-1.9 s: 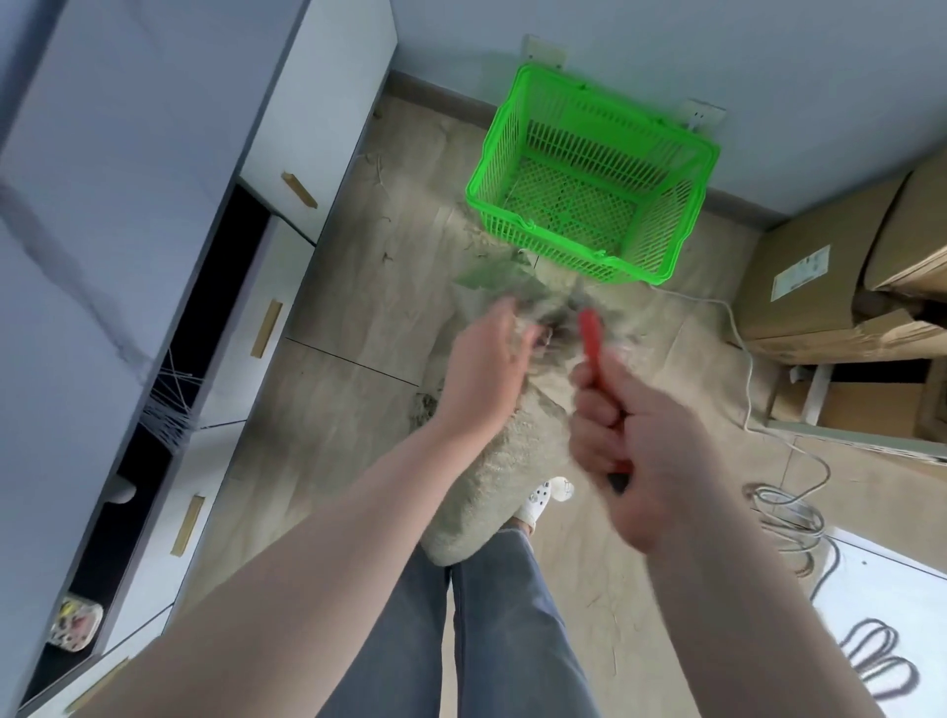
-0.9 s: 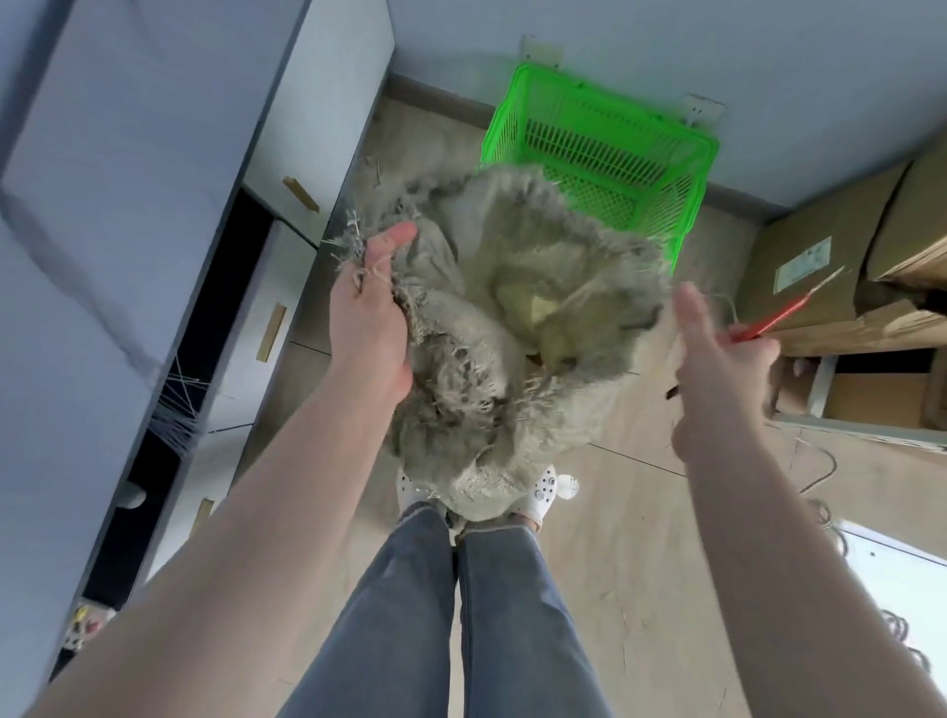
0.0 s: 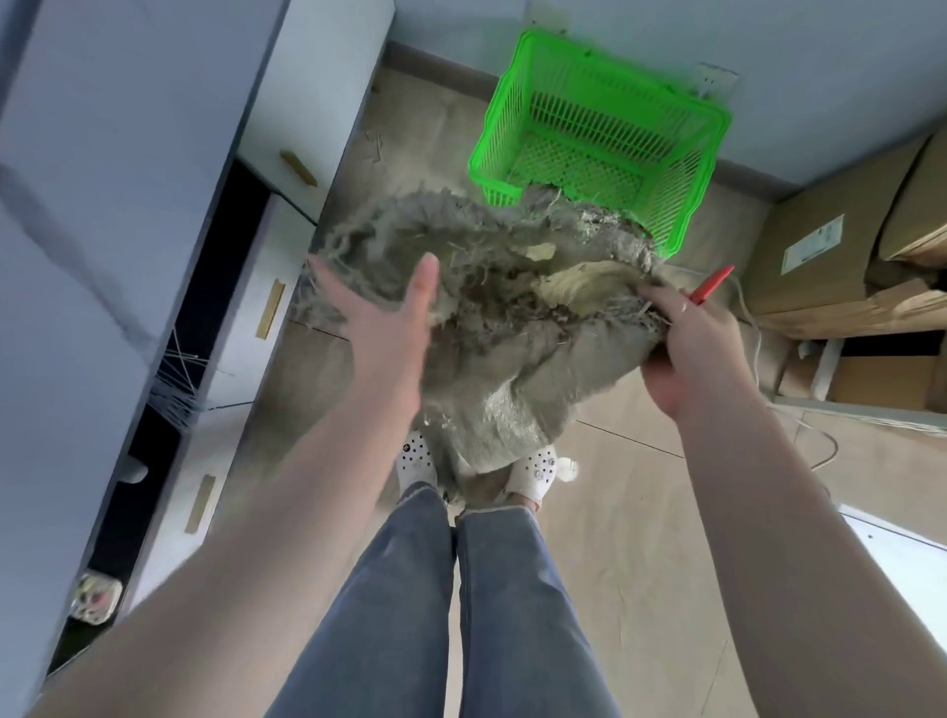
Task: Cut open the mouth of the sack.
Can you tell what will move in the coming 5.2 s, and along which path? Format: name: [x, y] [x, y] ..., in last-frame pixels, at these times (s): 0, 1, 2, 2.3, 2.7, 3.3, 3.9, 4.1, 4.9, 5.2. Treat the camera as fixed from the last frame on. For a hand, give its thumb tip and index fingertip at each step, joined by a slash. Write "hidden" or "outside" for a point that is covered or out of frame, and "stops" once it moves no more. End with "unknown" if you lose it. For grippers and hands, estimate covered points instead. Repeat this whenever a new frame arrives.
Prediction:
grey-green woven sack: [503, 340] [537, 342] [530, 367] [528, 343] [527, 329] [511, 345] [529, 353] [525, 353] [519, 371] [524, 339]
red utility knife: [695, 302] [717, 336] [758, 349] [706, 340] [755, 340] [638, 343] [651, 308] [675, 317] [634, 314] [663, 306]
left hand: [449, 257]/[320, 255] [539, 340]/[533, 345] [385, 296]/[379, 297] [535, 303]/[513, 372] [525, 351]/[537, 333] [491, 306]/[454, 302] [552, 343]/[538, 342] [496, 318]/[517, 313] [551, 354]/[543, 341] [549, 342]/[538, 348]
right hand: [632, 284]/[647, 285] [644, 310]/[684, 332] [666, 351]/[706, 328] [631, 364]/[669, 328] [671, 313]/[722, 342] [605, 355]/[613, 338] [586, 320]/[628, 315] [615, 312]/[649, 319] [552, 329]/[609, 323] [582, 308]/[638, 310]

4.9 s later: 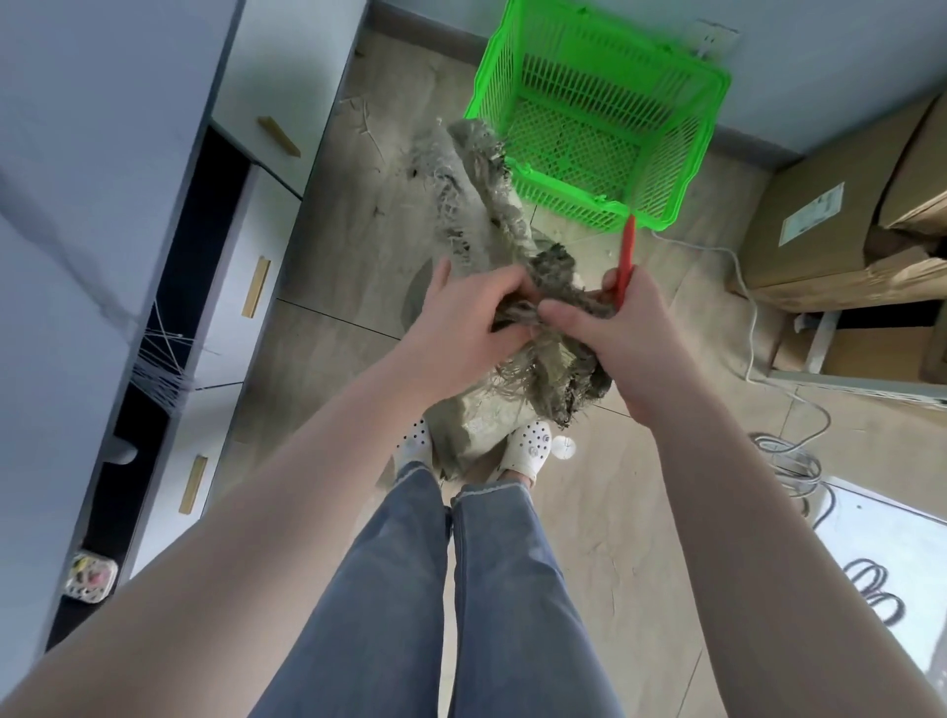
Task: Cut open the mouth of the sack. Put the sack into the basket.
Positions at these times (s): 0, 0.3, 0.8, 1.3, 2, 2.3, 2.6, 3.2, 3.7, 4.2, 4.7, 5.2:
grey-green woven sack: [506, 340] [511, 308] [502, 310] [508, 310] [477, 276] [478, 274] [492, 341] [492, 326] [470, 325] [496, 389] [530, 384] [554, 370]
red utility knife: [624, 278] [655, 270] [582, 343] [558, 335] [560, 337] [556, 351] [699, 195] [647, 310] [663, 345] [596, 422] [662, 393] [688, 360]
left hand: [539, 323]/[530, 310] [536, 309]/[525, 316] [504, 290]/[491, 313] [506, 295]/[494, 312] [525, 310]/[518, 323] [523, 313]/[506, 323] [469, 396]/[453, 393] [466, 330]/[476, 329] [420, 352]/[404, 369] [469, 396]/[466, 385] [483, 397]/[492, 383] [509, 377]/[514, 352]
right hand: [539, 295]/[599, 289] [571, 274]/[629, 275] [581, 344]/[579, 400] [561, 333]/[552, 385] [559, 314]/[542, 361] [559, 327]/[544, 373] [700, 138]/[681, 202] [587, 303]/[614, 320] [610, 348]/[615, 334] [584, 392]/[571, 420] [659, 390]/[610, 366] [690, 415]/[652, 340]

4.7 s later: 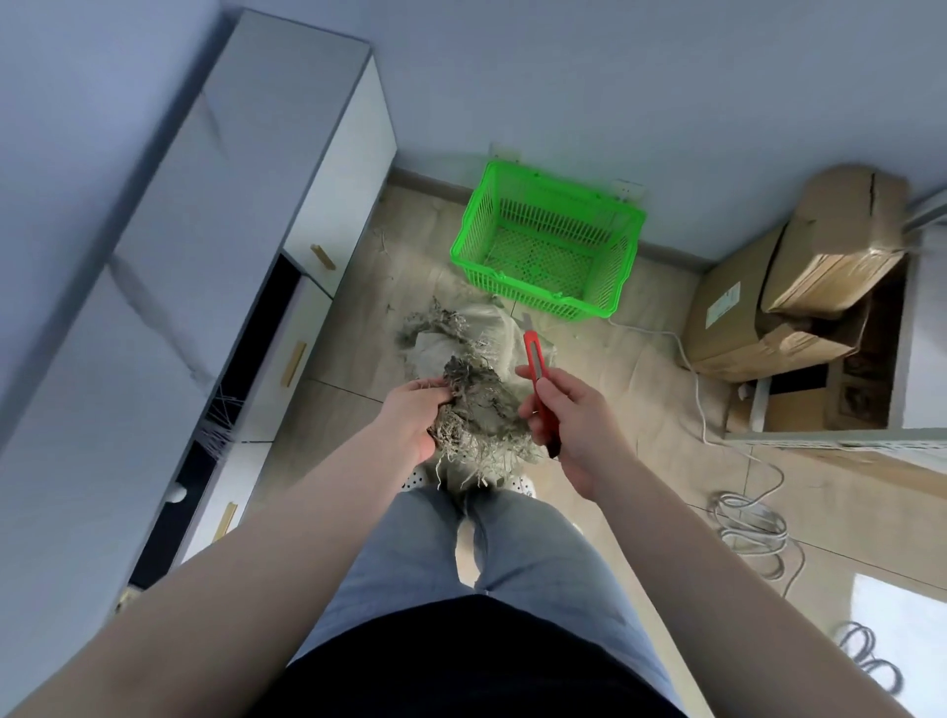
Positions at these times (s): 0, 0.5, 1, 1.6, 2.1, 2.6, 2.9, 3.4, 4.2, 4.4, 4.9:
grey-green woven sack: [476, 392] [491, 384] [573, 339] [571, 219] [520, 231] [481, 245] [492, 211] [555, 168] [561, 188] [548, 197] [536, 200]
red utility knife: [542, 388] [560, 373] hidden hidden hidden [560, 236] [580, 200] [615, 185] [654, 168] [639, 249] [605, 261]
left hand: [450, 402]/[453, 390] [465, 390]/[466, 373] [613, 248]/[620, 262] [580, 173]/[579, 160] [540, 128]/[559, 157] [489, 158]/[498, 184] [508, 92]/[508, 151] [487, 202]/[470, 185] [551, 145]/[534, 150] [530, 139]/[508, 151] [519, 137]/[494, 152]
right hand: [539, 385]/[515, 375] [564, 404]/[541, 363] [596, 304]/[594, 304] [613, 9]/[599, 38] [511, 253]/[542, 238] [520, 254]/[522, 240] [536, 217]/[529, 216] [596, 143]/[582, 150] [622, 168]/[636, 184] [600, 254]/[629, 265] [573, 264]/[592, 269]

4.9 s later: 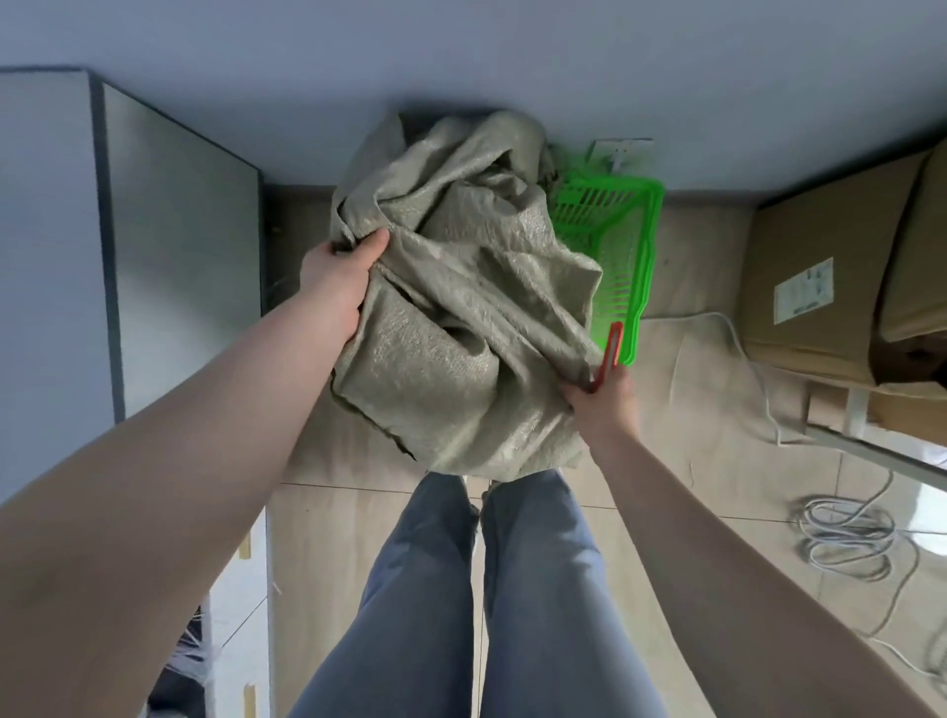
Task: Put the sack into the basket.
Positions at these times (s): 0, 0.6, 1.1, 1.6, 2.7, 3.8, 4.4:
grey-green woven sack: [466, 303] [497, 363] [501, 359] [508, 337] [491, 432] [498, 408] [506, 393]
red utility knife: [608, 363] [688, 428] [606, 325] [675, 264] [567, 293] [605, 309] [648, 303]
left hand: [394, 223]/[366, 239] [384, 251]/[342, 181] [493, 270]/[475, 199] [473, 285]/[469, 281] [501, 315]/[502, 290] [445, 245]/[435, 232] [419, 229]/[421, 231]
right hand: [556, 381]/[590, 377] [632, 479]/[643, 471] [554, 362]/[576, 373] [610, 252]/[626, 273] [509, 336]/[503, 330] [564, 375]/[554, 375] [595, 348]/[585, 356]

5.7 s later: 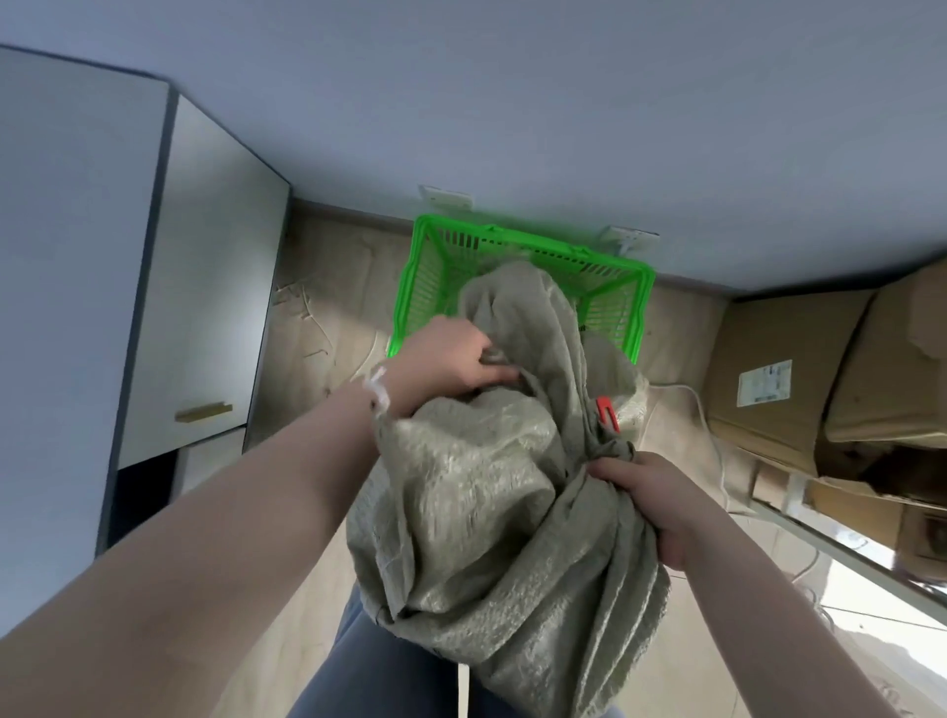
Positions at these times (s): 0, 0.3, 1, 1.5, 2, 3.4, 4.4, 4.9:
grey-green woven sack: [511, 489] [503, 486] [499, 494] [541, 382] [526, 349] [558, 372] [540, 391] [516, 388]
red utility knife: [608, 419] [609, 401] [618, 399] [624, 308] [679, 367] [630, 396] [642, 399] [622, 352]
left hand: [524, 366]/[472, 379] [468, 388]/[488, 316] [471, 357]/[462, 353] [559, 446]/[523, 317] [456, 320]/[447, 315] [501, 281]/[514, 294] [491, 290]/[527, 246] [475, 227]/[475, 232]
right hand: [579, 471]/[571, 473] [577, 461]/[566, 455] [572, 470]/[553, 465] [570, 315]/[557, 323] [625, 367]/[654, 384] [570, 426]/[561, 416] [573, 418]/[579, 397] [560, 380]/[554, 381]

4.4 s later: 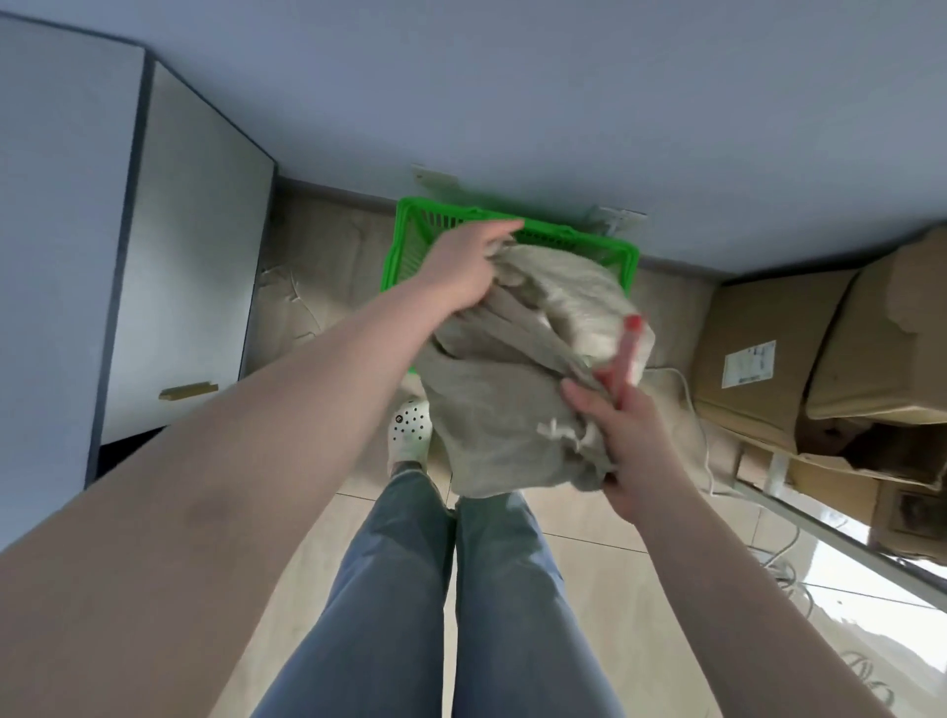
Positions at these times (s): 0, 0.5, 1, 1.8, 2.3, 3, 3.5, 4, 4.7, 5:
grey-green woven sack: [525, 363] [502, 358] [527, 353] [560, 313] [536, 317] [500, 360] [524, 327] [524, 321] [531, 387] [521, 386]
red utility knife: [623, 367] [605, 322] [655, 314] [695, 271] [683, 245] [592, 314] [658, 289] [579, 297] [573, 388] [603, 369]
left hand: [478, 264]/[515, 220] [461, 198]/[462, 205] [486, 315]/[466, 303] [509, 259]/[518, 240] [514, 291]/[491, 261] [452, 233]/[438, 235] [460, 317]/[428, 363] [505, 328]/[523, 326] [561, 333]/[537, 349] [506, 314]/[505, 314]
right hand: [556, 386]/[563, 366] [544, 349]/[540, 352] [593, 320]/[577, 324] [635, 286]/[624, 279] [570, 308]/[569, 287] [530, 372]/[530, 362] [577, 310]/[564, 311] [538, 333]/[535, 333] [531, 450]/[529, 413] [550, 422]/[557, 393]

